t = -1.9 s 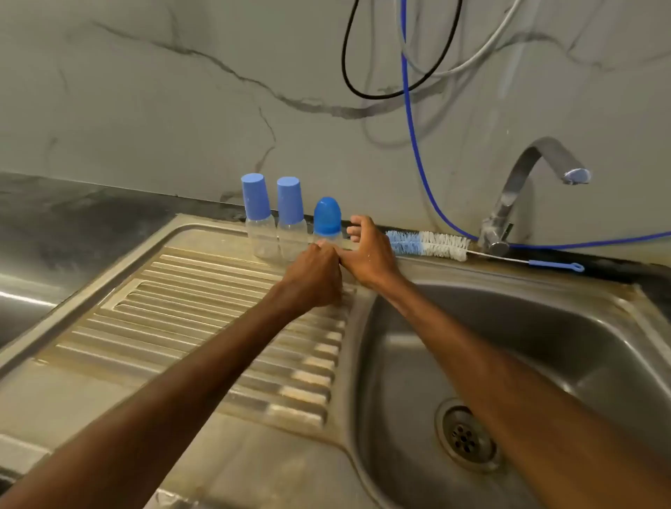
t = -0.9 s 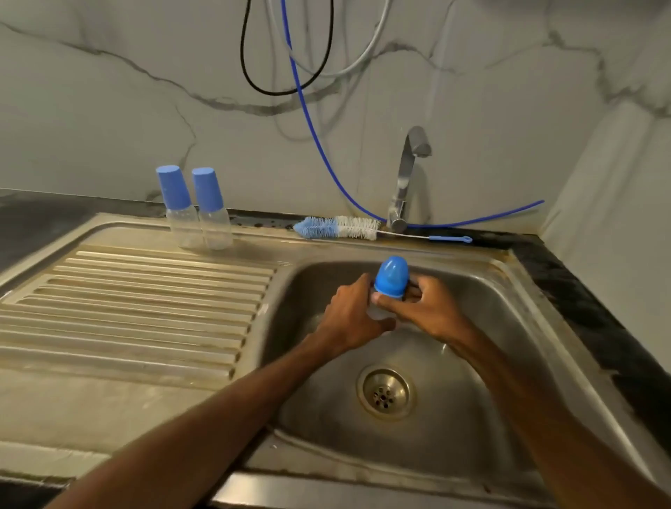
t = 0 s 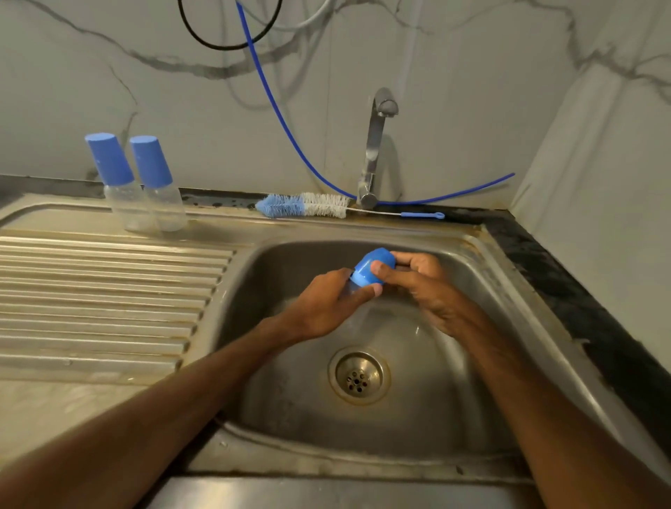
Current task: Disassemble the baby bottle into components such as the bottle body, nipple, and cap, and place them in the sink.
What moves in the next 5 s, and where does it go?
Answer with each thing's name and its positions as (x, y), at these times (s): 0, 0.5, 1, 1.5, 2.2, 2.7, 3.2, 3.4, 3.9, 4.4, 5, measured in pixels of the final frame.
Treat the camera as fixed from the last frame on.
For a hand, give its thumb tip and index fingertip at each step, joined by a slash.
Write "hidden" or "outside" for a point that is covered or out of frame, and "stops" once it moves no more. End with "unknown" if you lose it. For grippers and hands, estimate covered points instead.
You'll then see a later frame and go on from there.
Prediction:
small clear printed bottle body: (353, 290) (338, 298) (341, 307) (334, 285) (344, 274) (343, 264) (320, 272) (318, 290) (302, 309) (302, 318) (293, 328)
blue dome cap: (375, 265) (399, 294) (411, 328) stops
bright blue screw ring: (359, 280) (349, 286) (353, 297) (350, 278) (375, 265) (378, 262) (370, 265) (363, 284) (348, 306) (348, 310) (352, 282)
clear nipple: hidden (358, 272) (363, 285) (367, 274) (391, 263) (394, 262) (389, 264) (380, 281) (362, 300) (361, 302) (370, 276)
left hand: (377, 286)/(360, 294) (365, 302)/(348, 278) (365, 315)/(350, 287) (367, 298)/(351, 265) (340, 244)/(345, 280) (343, 250)/(337, 266) (307, 235)/(308, 270) (329, 270)/(302, 283) (306, 313)/(292, 279) (310, 321)/(300, 285) (360, 304)/(357, 275)
right hand: (373, 268)/(367, 263) (386, 298)/(398, 286) (406, 341)/(412, 313) (344, 287)/(348, 276) (376, 268)/(370, 258) (375, 265)/(372, 257) (367, 271)/(366, 254) (359, 296)/(362, 277) (344, 322)/(348, 300) (345, 324)/(348, 301) (357, 285)/(360, 275)

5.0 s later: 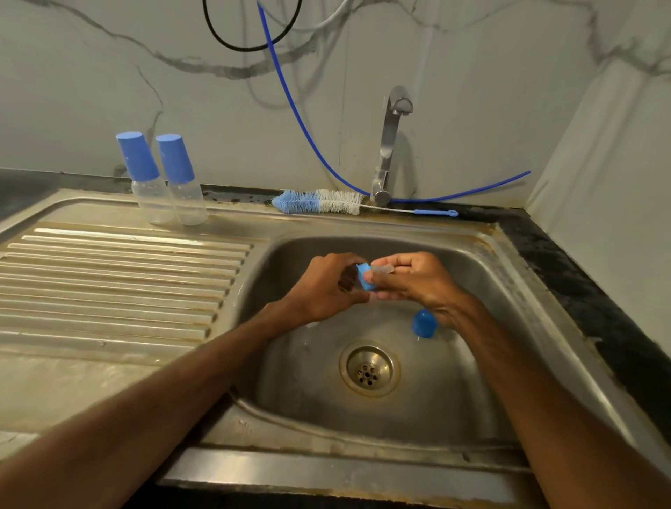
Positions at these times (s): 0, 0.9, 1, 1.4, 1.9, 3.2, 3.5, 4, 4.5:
bright blue screw ring: (365, 276) (352, 290) (349, 277) (350, 264) (339, 268) (351, 274) (347, 263) (355, 265) (345, 258)
clear nipple: (382, 271) (366, 283) (364, 284) (367, 266) (357, 266) hidden hidden hidden (363, 263)
left hand: (372, 298)/(369, 270) (362, 301)/(354, 310) (362, 288)/(359, 298) (364, 273)/(358, 286) (350, 259)/(350, 282) (367, 277)/(362, 292) (363, 268)/(360, 281) (363, 276)/(367, 276) (355, 264)/(356, 274)
right hand: (369, 279)/(372, 269) (367, 299)/(360, 295) (366, 290)/(361, 283) (363, 276)/(367, 266) (358, 274)/(353, 257) (364, 281)/(367, 272) (361, 272)/(362, 262) (370, 275)/(372, 263) (363, 273)/(358, 256)

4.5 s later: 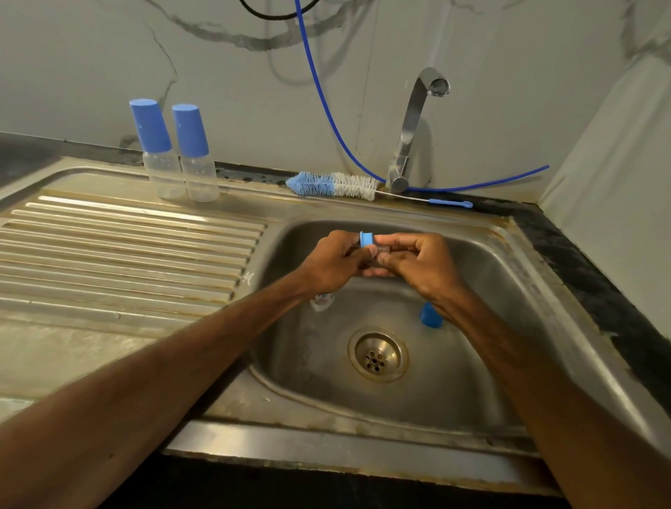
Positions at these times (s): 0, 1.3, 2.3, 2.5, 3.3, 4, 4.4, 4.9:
bright blue screw ring: (367, 241) (388, 247) (399, 318) stops
clear nipple: (382, 249) (371, 251) (368, 266) (369, 268) (358, 284) (354, 295) (344, 303) (344, 303)
tall clear bottle body: (200, 178) (200, 178) (200, 178) (200, 178) (200, 178) (200, 178) (200, 178) (232, 191)
periwinkle flat-topped cap: (190, 129) (190, 129) (190, 129) (190, 129) (190, 129) (190, 129) (190, 129) (177, 115)
left hand: (373, 250)/(372, 260) (386, 264)/(381, 245) (375, 262)/(370, 253) (375, 267)/(371, 257) (350, 241)/(340, 263) (324, 244)/(330, 248) (260, 155)/(264, 143) (209, 150)/(195, 124)
right hand: (382, 259)/(376, 241) (390, 243)/(387, 234) (401, 319)/(403, 299) (403, 312)/(400, 299) (358, 287)/(359, 279) (346, 310)/(350, 284) (322, 233)/(311, 230) (294, 237)/(288, 234)

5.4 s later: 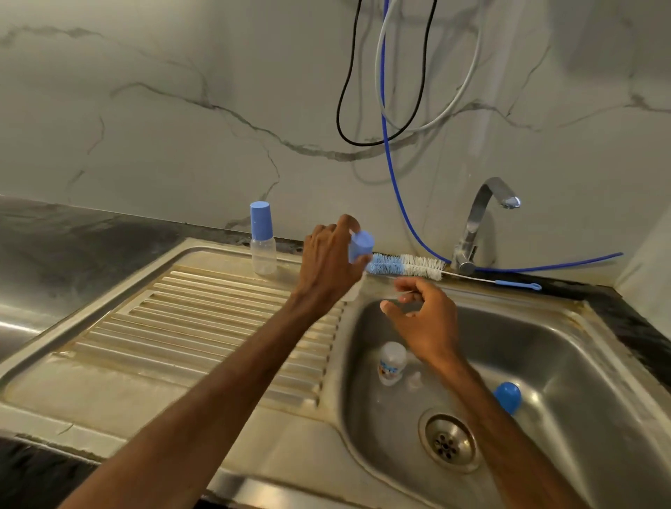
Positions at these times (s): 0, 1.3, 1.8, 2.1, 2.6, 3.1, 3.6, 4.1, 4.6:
tall clear bottle body: (352, 288) (436, 337) (432, 340) (429, 373) (426, 384) (425, 395) (444, 391) (453, 352) (449, 343)
periwinkle flat-topped cap: (361, 247) (480, 316) (461, 318) (505, 305) (529, 411) (521, 422) (533, 430) stops
periwinkle screw ring: hidden hidden hidden (453, 338) (444, 350) (445, 362) (454, 357) (484, 347) (485, 342)
clear nipple: hidden hidden hidden (467, 327) (453, 335) (457, 349) (462, 342) (503, 342) (507, 342)
left hand: (371, 257)/(354, 232) (464, 351)/(442, 324) (462, 341)/(440, 311) (459, 333)/(461, 352) (461, 360)/(450, 342) (462, 377)/(453, 354) (471, 368)/(466, 343) (465, 377)/(447, 325) (440, 310)/(438, 340)
right hand: (383, 301)/(396, 281) (463, 326)/(464, 315) (448, 326)/(453, 321) (500, 307)/(488, 309) (534, 436)/(530, 421) (514, 431)/(535, 413) (482, 398)/(500, 363) (478, 337)/(472, 341) (487, 342)/(475, 331)

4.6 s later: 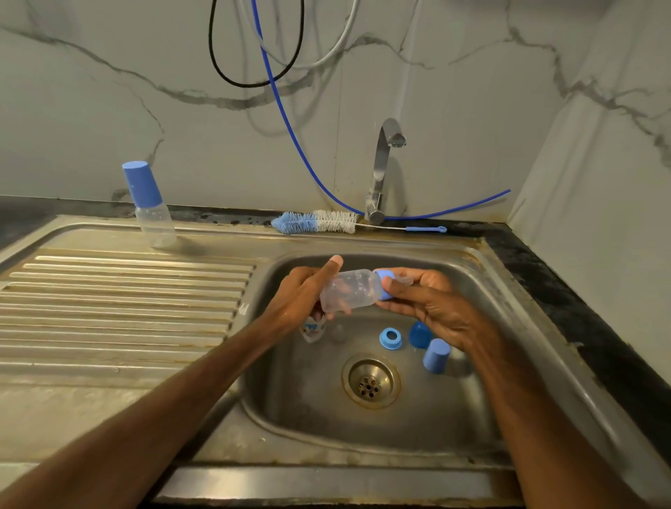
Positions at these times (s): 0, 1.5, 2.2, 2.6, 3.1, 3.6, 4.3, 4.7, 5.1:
tall clear bottle body: (348, 291) (322, 329) (302, 365) stops
periwinkle screw ring: (385, 284) (374, 316) (368, 325) (368, 326) (367, 303) (372, 293) (374, 297) (372, 287) (369, 281)
clear nipple: (404, 281) (389, 309) (382, 317) (382, 317) (382, 300) (385, 293) (388, 295) (386, 290) (382, 286)
left hand: (339, 259)/(345, 289) (341, 321)/(325, 303) (315, 364)/(303, 321) (314, 365)/(303, 322) (379, 336)/(364, 293) (387, 306)/(380, 298) (384, 293)/(385, 300) (385, 287)/(381, 293) (378, 282)/(367, 286)
right hand: (385, 284)/(377, 276) (370, 329)/(374, 313) (363, 338)/(367, 321) (363, 339)/(368, 322) (366, 304)/(367, 298) (386, 297)/(385, 290) (394, 298)/(391, 290) (390, 292)/(390, 286) (388, 292)/(380, 284)

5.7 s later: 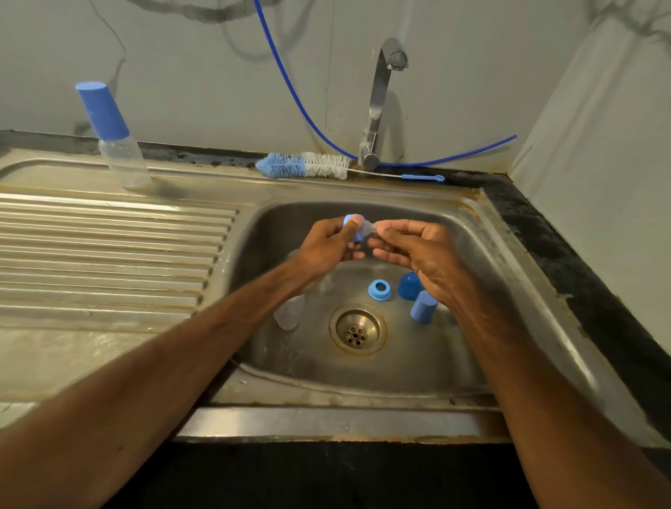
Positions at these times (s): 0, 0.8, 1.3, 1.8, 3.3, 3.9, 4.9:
periwinkle screw ring: (354, 227) (360, 248) (359, 238) (356, 238) (380, 226) (387, 240) (386, 303)
clear nipple: (368, 228) (366, 241) (366, 241) (367, 240) (368, 222) (347, 222) (352, 227)
left hand: (358, 219)/(369, 231) (361, 231)/(366, 243) (355, 227)/(363, 236) (352, 225)/(359, 237) (374, 230)/(374, 223) (337, 206)/(334, 213) (353, 216)/(351, 228)
right hand: (383, 230)/(379, 226) (367, 242)/(369, 245) (368, 237)/(367, 236) (364, 239)/(365, 240) (379, 219)/(371, 222) (374, 231)/(381, 233) (389, 311)/(390, 300)

